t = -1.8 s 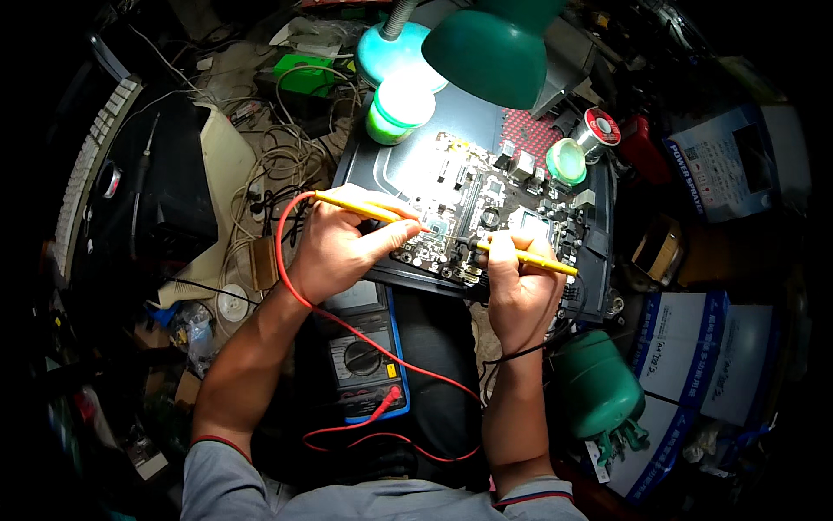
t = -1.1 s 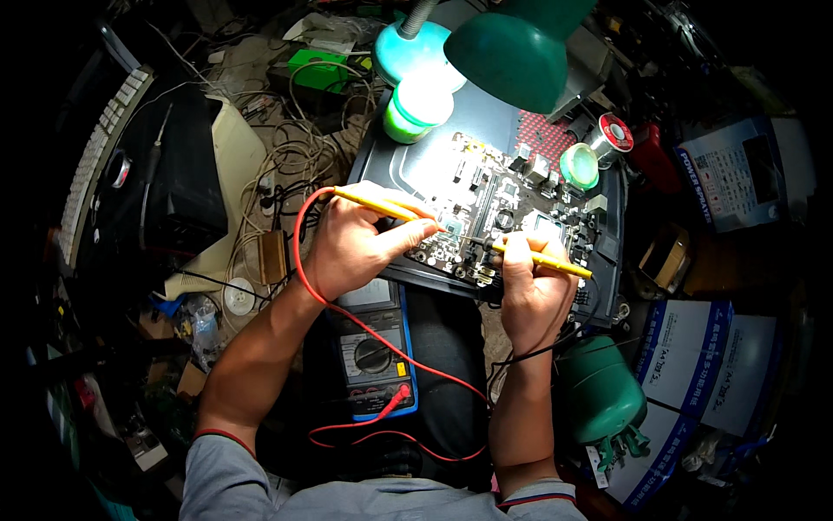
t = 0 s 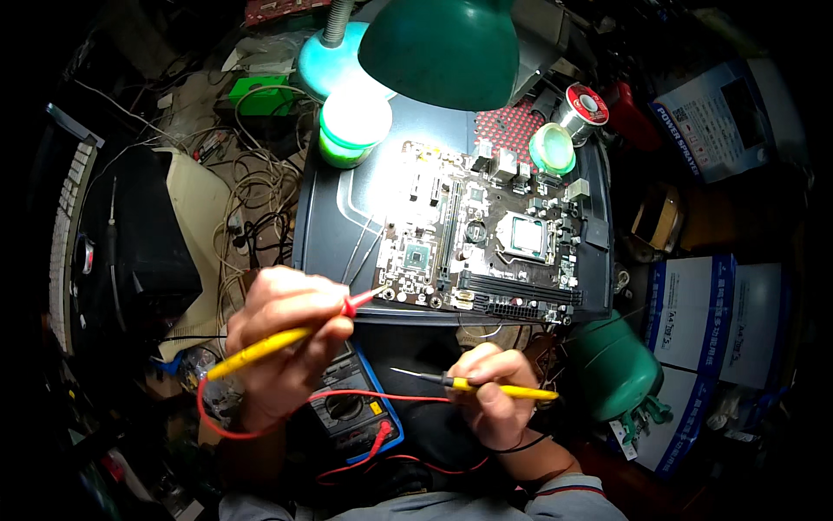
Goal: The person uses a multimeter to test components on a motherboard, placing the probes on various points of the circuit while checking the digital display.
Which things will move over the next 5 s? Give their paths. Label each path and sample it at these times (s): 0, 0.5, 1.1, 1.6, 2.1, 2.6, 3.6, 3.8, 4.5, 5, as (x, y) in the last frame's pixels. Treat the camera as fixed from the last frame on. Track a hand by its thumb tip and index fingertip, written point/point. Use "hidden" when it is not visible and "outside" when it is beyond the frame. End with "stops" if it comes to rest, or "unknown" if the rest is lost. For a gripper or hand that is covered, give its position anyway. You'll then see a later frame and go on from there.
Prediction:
yellow multimeter probe with red tip and lead: (293, 336) (234, 366) (216, 350) (218, 336) (216, 337) (197, 357) (167, 505) (172, 486) outside outside
yellow multimeter probe with black tip and lead: (484, 387) (407, 395) (388, 404) (380, 396) (382, 395) (384, 393) (301, 487) (331, 470) (308, 501) (303, 479)
blue and black digital multimeter: (346, 401) (346, 401) (346, 401) (346, 401) (346, 401) (346, 401) (239, 483) (266, 467) (248, 496) (238, 496)
left hand: (353, 327)/(339, 301) (257, 365)/(249, 330) (220, 348)/(221, 317) (223, 335)/(226, 306) (223, 330)/(227, 304) (195, 348)/(201, 323) (161, 506)/(149, 480) (163, 488)/(158, 458) outside/(158, 511) outside/(149, 511)
right hand: (483, 391)/(472, 374) (380, 395)/(371, 382) (358, 398)/(347, 385) (352, 390)/(344, 375) (353, 389)/(343, 377) (357, 390)/(346, 378) (300, 515)/(270, 482) (325, 496)/(302, 463) outside/(286, 499) (309, 508)/(277, 469)

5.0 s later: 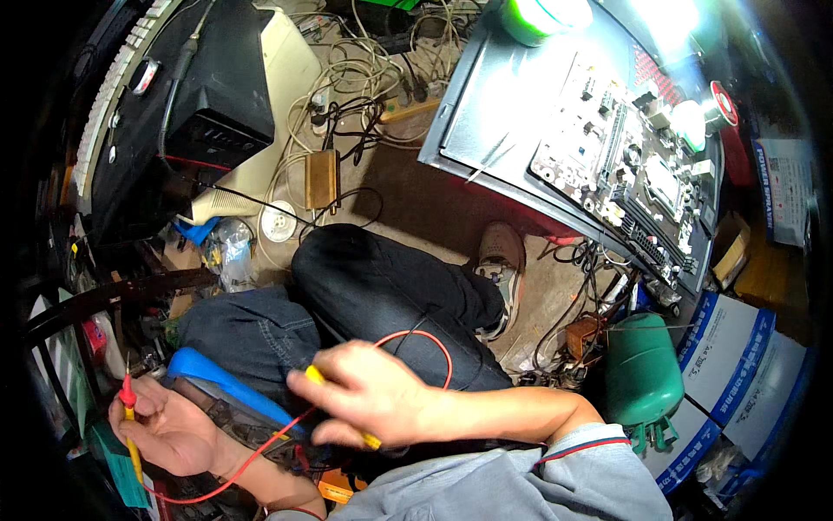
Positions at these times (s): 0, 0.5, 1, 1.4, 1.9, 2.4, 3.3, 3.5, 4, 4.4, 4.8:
yellow multimeter probe with red tip and lead: (131, 430) (165, 364) (157, 410) hidden hidden hidden (220, 361) (258, 303) (325, 184) (358, 200) (375, 213)
yellow multimeter probe with black tip and lead: (328, 393) (190, 365) (174, 414) hidden hidden hidden (233, 353) (261, 310) (316, 182) (346, 208) (358, 217)
left hand: (122, 431)/(110, 395) (201, 392)/(174, 372) (175, 424)/(170, 421) (165, 401)/(161, 399) (169, 375)/(162, 370) (169, 372)/(161, 364) (266, 355)/(261, 309) (323, 308)/(307, 255) (371, 193)/(385, 155) (394, 233)/(394, 168) (426, 237)/(411, 183)
right hand: (320, 433)/(300, 373) (219, 437)/(182, 388) (414, 161)/(418, 158) (428, 170)/(436, 164) (427, 168)/(432, 167) (419, 184)/(430, 187) (523, 93)/(533, 99) (508, 92)/(517, 89) (519, 334)/(539, 337) (461, 337)/(475, 343) (457, 343)/(468, 334)

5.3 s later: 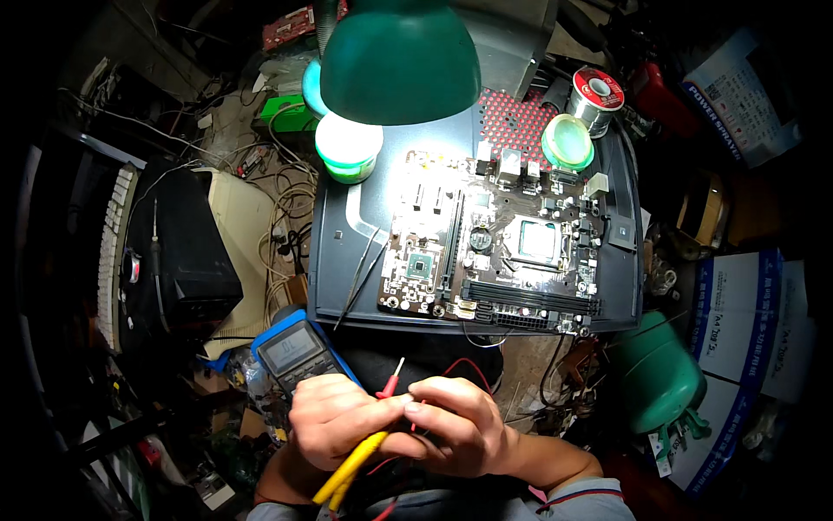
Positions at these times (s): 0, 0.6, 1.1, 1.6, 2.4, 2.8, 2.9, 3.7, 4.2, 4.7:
yellow multimeter probe with red tip and lead: (367, 436) (472, 413) (428, 372) (425, 370) (375, 353) (375, 352) (377, 353) (375, 348) (373, 346) (384, 340)
yellow multimeter probe with black tip and lead: (354, 458) (550, 431) (610, 365) (625, 352) (694, 407) (708, 405) (712, 407) (676, 307) (644, 320) (624, 322)
left hand: (420, 445)/(406, 399) (495, 429)/(507, 380) (458, 414)/(473, 364) (449, 381)/(463, 347) (414, 369)/(429, 331) (418, 367)/(435, 330) (418, 368)/(436, 331) (412, 364)/(422, 328) (409, 361)/(418, 324) (428, 350)/(427, 306)
right hand: (393, 429)/(404, 401) (490, 421)/(524, 400) (590, 372)/(612, 358) (611, 354)/(629, 341) (686, 487)/(732, 422) (694, 495)/(753, 407) (696, 498)/(756, 409) (686, 313)/(666, 291) (606, 316)/(628, 298) (579, 323)/(607, 298)

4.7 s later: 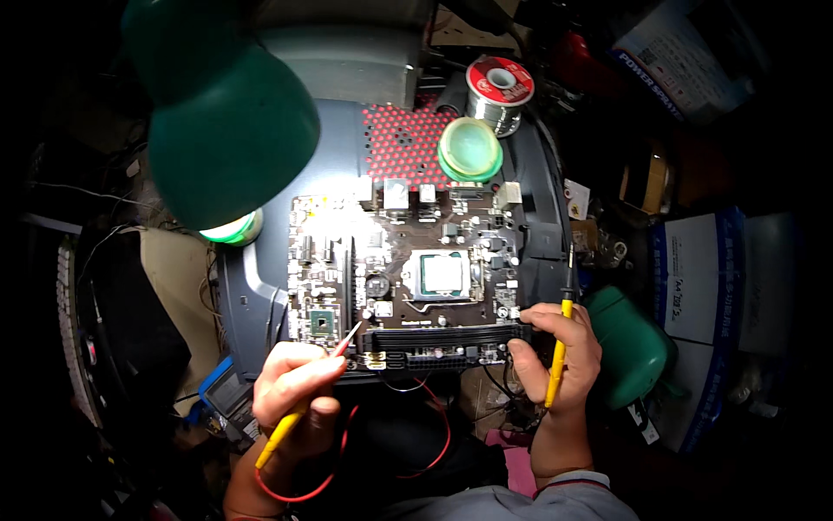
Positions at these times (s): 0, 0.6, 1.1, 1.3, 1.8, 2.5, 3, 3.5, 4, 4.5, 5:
yellow multimeter probe with red tip and lead: (299, 408) (318, 400) (317, 402) (323, 403) (322, 403) (352, 425) (378, 456) (187, 408) (201, 408) stops
left hand: (341, 414)/(337, 363) (372, 378)/(347, 342) (379, 388)/(357, 361) (383, 388)/(363, 364) (381, 387)/(363, 359) (404, 408)/(394, 386) (417, 469)/(413, 450) (188, 391)/(187, 374) (196, 386)/(198, 370) stops
right hand: (513, 340)/(538, 316) (526, 339)/(546, 316) (527, 341)/(544, 320) (525, 342)/(543, 321) (526, 342)/(542, 320) (527, 340)/(544, 318) (535, 327)/(546, 306) (535, 310)/(547, 295) (531, 306)/(543, 294) stops

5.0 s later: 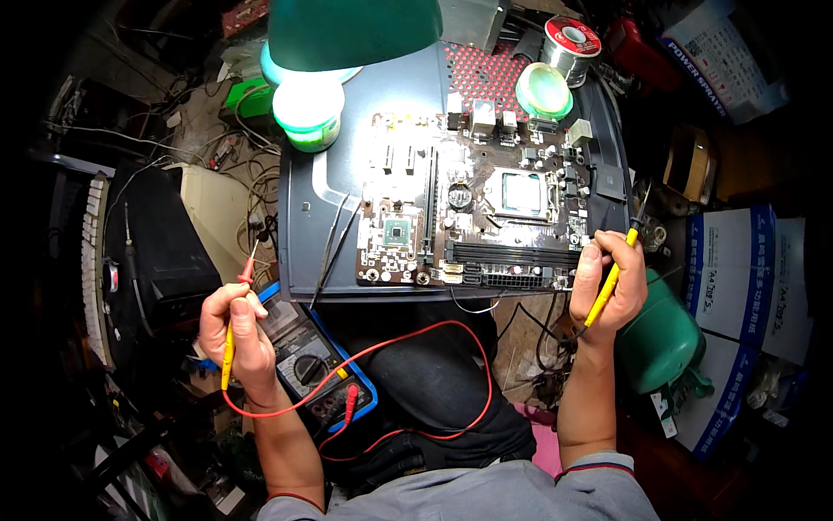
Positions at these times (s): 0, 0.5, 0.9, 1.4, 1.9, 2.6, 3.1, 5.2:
right hand: (588, 247)/(603, 234) (589, 248)/(603, 236) (591, 249)/(604, 235) (591, 246)/(604, 235) (591, 247)/(604, 237) (589, 246)/(602, 235) (589, 246)/(602, 235) (601, 262)/(612, 247)

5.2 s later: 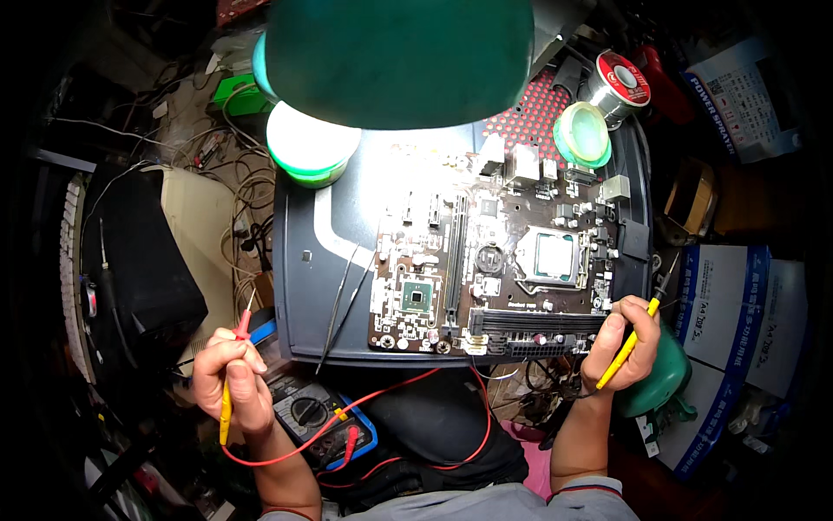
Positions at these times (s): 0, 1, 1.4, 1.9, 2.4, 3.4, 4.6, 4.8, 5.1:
left hand: (235, 365)/(239, 345) (234, 363)/(240, 340) (235, 364)/(238, 341) (232, 363)/(238, 341) (233, 361)/(238, 338) (238, 361)/(243, 338) (227, 352)/(233, 328) stops

